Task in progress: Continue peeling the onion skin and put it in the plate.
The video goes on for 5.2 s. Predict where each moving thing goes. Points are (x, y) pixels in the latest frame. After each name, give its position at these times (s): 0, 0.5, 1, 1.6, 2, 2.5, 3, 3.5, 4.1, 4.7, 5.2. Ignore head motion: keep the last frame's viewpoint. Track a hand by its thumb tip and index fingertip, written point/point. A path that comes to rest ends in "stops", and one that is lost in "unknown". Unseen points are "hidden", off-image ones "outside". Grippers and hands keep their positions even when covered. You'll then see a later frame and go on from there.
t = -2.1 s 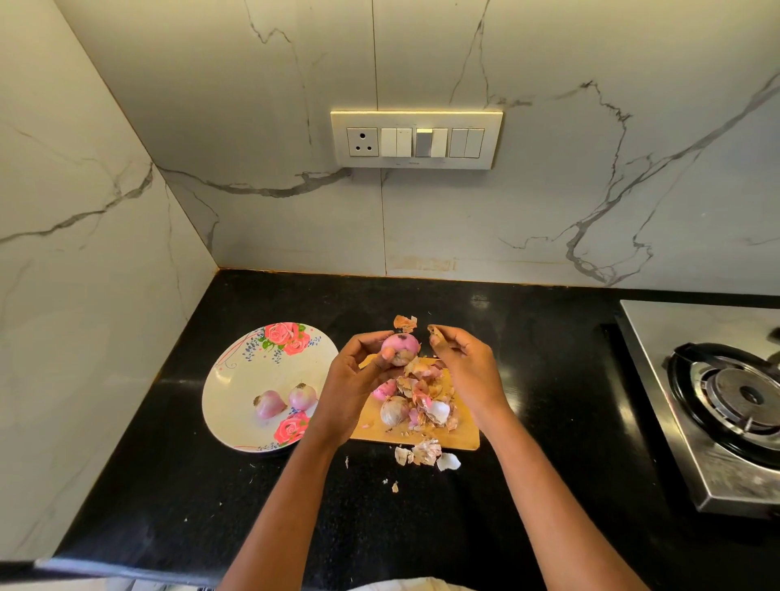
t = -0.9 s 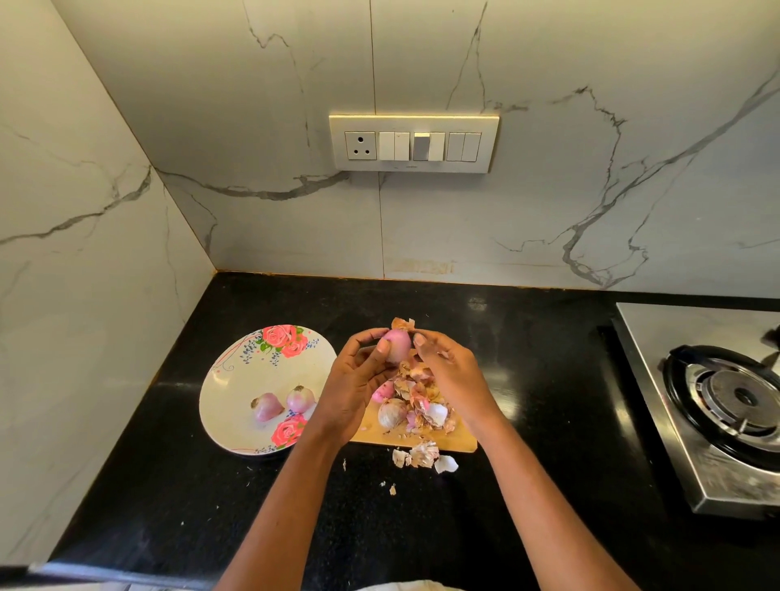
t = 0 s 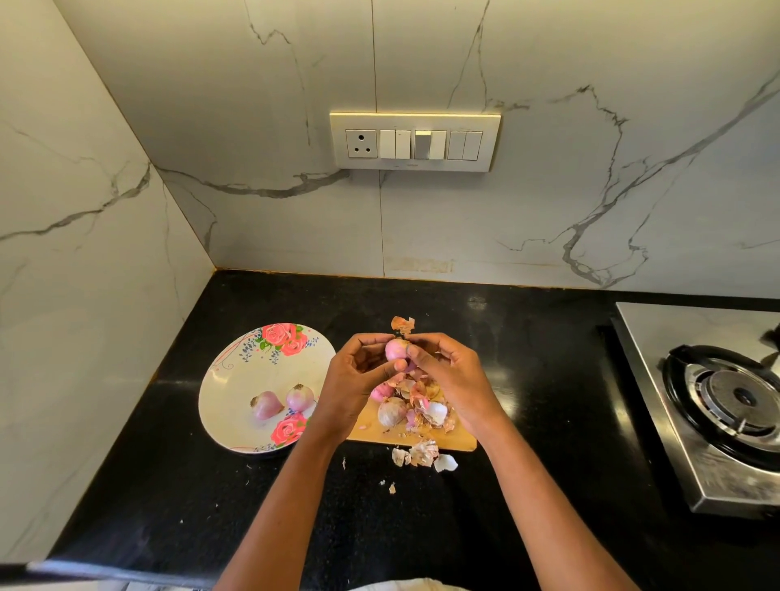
small pink onion: (399, 353) (400, 353) (398, 358) (401, 350) (398, 353) (397, 349) (398, 348) (393, 347) (384, 341) (398, 350) (399, 345)
left hand: (402, 365)/(392, 339) (405, 359)/(390, 338) (396, 363)/(390, 341) (402, 361)/(393, 332) (399, 361)/(392, 336) (395, 353)/(396, 330) (393, 347)/(397, 327) (390, 347)/(393, 328) (381, 340)/(380, 324) (394, 349)/(395, 333) (391, 347)/(397, 329)
right hand: (412, 348)/(407, 339) (423, 341)/(416, 338) (419, 347)/(413, 343) (409, 342)/(404, 335) (416, 336)/(409, 342) (407, 348)/(406, 335) (419, 339)/(419, 335) (412, 350)/(409, 341) (417, 345)/(419, 332) (434, 334)/(424, 335) (404, 345)/(408, 322)

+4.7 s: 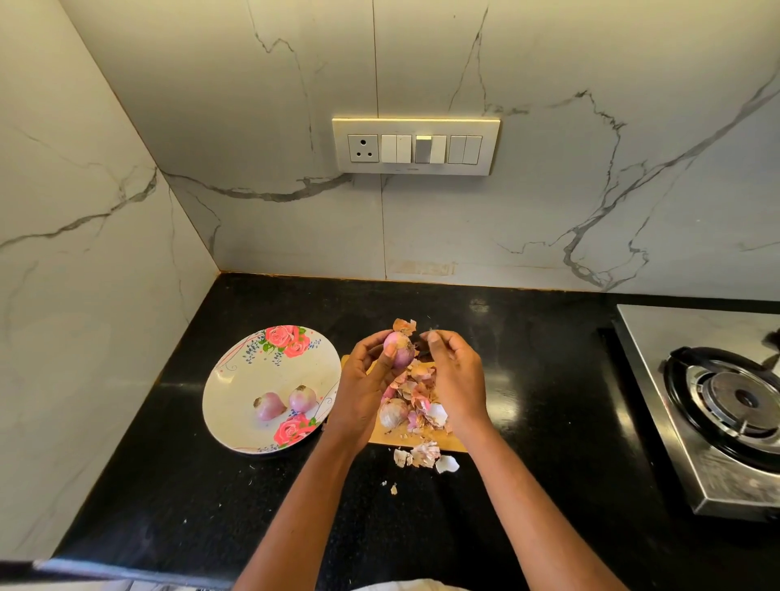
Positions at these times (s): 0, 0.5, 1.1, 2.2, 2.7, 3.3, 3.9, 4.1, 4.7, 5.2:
small pink onion: (399, 350) (399, 345) (395, 345) (396, 353) (395, 349) (394, 353) (381, 346) (385, 349) stops
left hand: (394, 349)/(395, 334) (391, 347)/(397, 329) (389, 344)/(391, 329) (389, 352)/(391, 335) (387, 349)/(390, 332) (383, 353)/(389, 338) (372, 345)/(376, 333) (380, 347)/(383, 332) (385, 349)/(387, 333) (385, 352)/(389, 335)
right hand: (434, 334)/(424, 335) (404, 345)/(408, 322) (407, 347)/(408, 329) (413, 351)/(414, 345) (407, 352)/(410, 340) (407, 350)/(402, 327) (411, 366)/(408, 360) (403, 358)/(402, 333) (401, 353)/(403, 334) (417, 353)/(417, 344)

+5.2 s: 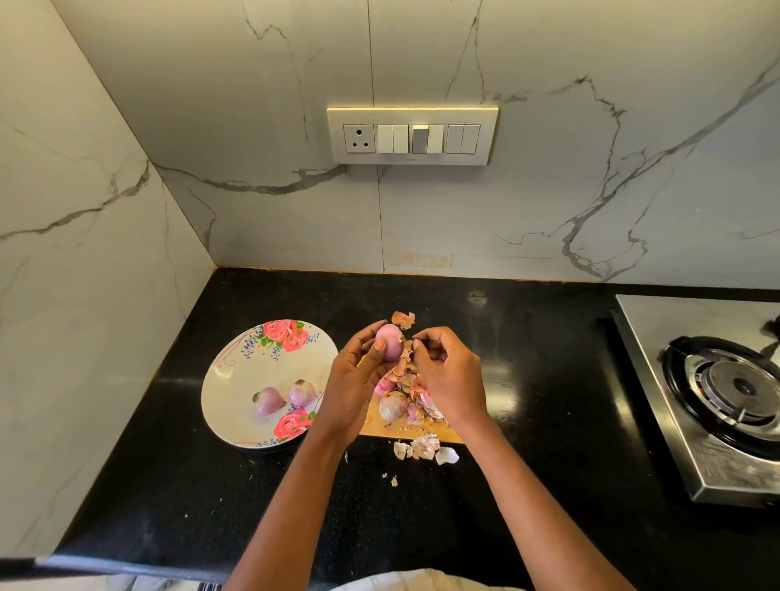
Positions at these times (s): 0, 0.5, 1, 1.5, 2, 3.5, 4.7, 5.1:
small pink onion: (389, 341) (389, 341) (390, 342) (391, 345) (391, 342) (399, 340) stops
right hand: (417, 346)/(416, 336) (407, 345)/(406, 336) (410, 345)/(413, 325) (407, 349)/(412, 332) (421, 334)/(426, 323) (407, 338)/(402, 322) (400, 347)/(400, 318) (415, 338)/(404, 319)

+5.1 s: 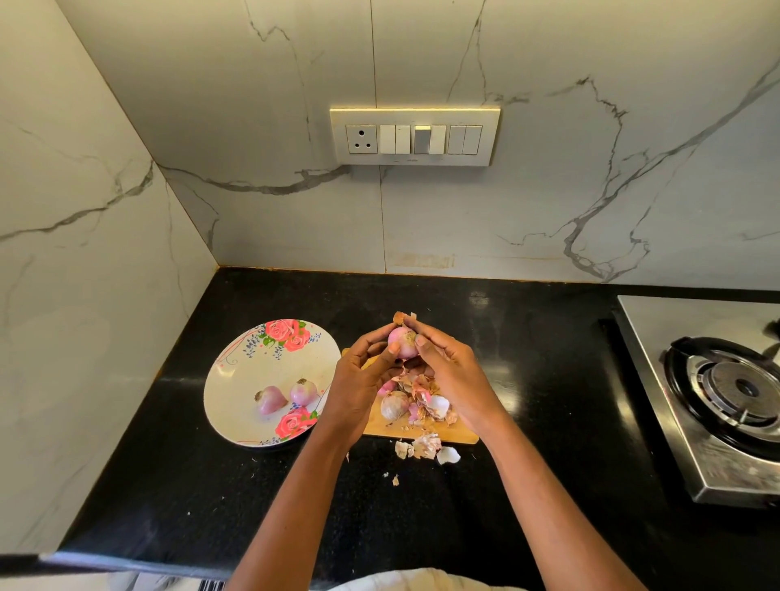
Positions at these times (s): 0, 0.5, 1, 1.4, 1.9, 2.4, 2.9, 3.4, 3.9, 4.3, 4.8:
small pink onion: (403, 342) (394, 344) (389, 341) (390, 342) (384, 348) (382, 338) (385, 341) (391, 343) (384, 338) (387, 337) (395, 337)
left hand: (395, 346)/(395, 327) (394, 351)/(389, 328) (388, 345)/(383, 326) (393, 347)/(384, 327) (387, 351)/(380, 333) (379, 340)/(378, 323) (385, 343)/(381, 327) (394, 346)/(391, 331) (386, 344)/(380, 323) (390, 342)/(383, 322) (393, 346)/(391, 317)
right hand: (416, 339)/(405, 320) (412, 346)/(408, 326) (408, 343)/(406, 322) (406, 352)/(415, 322) (397, 353)/(405, 331) (399, 353)/(404, 321) (406, 354)/(414, 327) (400, 358)/(413, 331) (400, 345)/(405, 333) (404, 344)/(415, 327) (412, 332)/(419, 321)

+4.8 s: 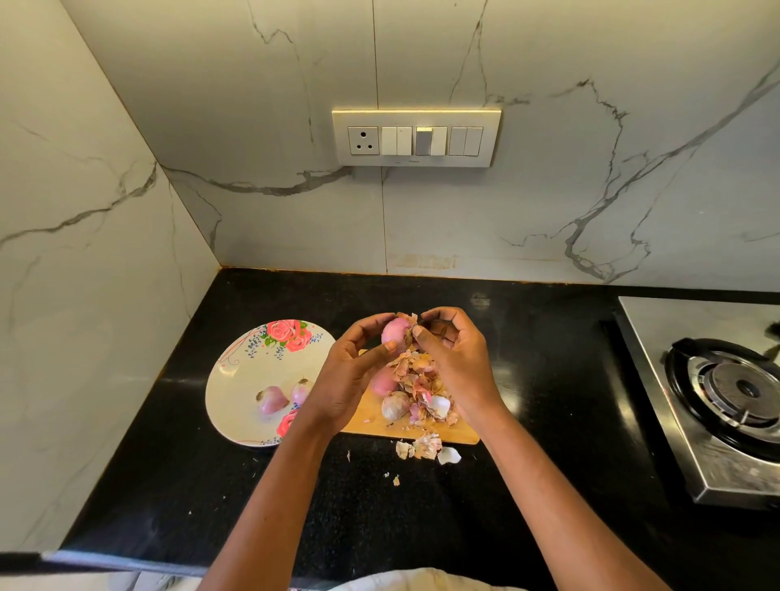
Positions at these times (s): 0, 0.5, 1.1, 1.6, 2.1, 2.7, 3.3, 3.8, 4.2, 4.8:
left hand: (396, 345)/(394, 316) (396, 341)/(389, 315) (404, 351)/(394, 320) (406, 361)/(394, 329) (391, 337)/(390, 326) (392, 339)/(395, 325) (383, 335)/(396, 329) (397, 344)/(391, 324) (398, 339)/(400, 326) (407, 348)/(397, 319)

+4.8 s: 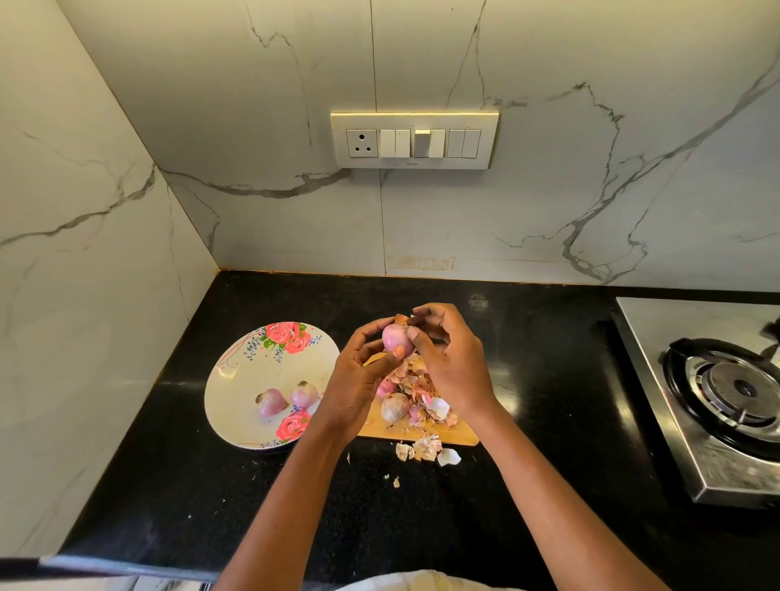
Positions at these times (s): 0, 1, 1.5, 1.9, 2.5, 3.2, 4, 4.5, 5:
left hand: (405, 351)/(396, 321) (408, 350)/(395, 328) (404, 361)/(395, 328) (406, 359)/(397, 329) (394, 342)/(392, 323) (395, 349)/(386, 329) (383, 342)/(390, 327) (386, 338)/(387, 321) (405, 342)/(393, 325)
right hand: (411, 330)/(416, 312) (413, 330)/(416, 318) (406, 337)/(407, 324) (411, 329)/(414, 317) (413, 324)/(414, 314) (402, 337)/(406, 323) (435, 324)/(425, 322) (404, 343)/(411, 321) (416, 337)/(421, 325)

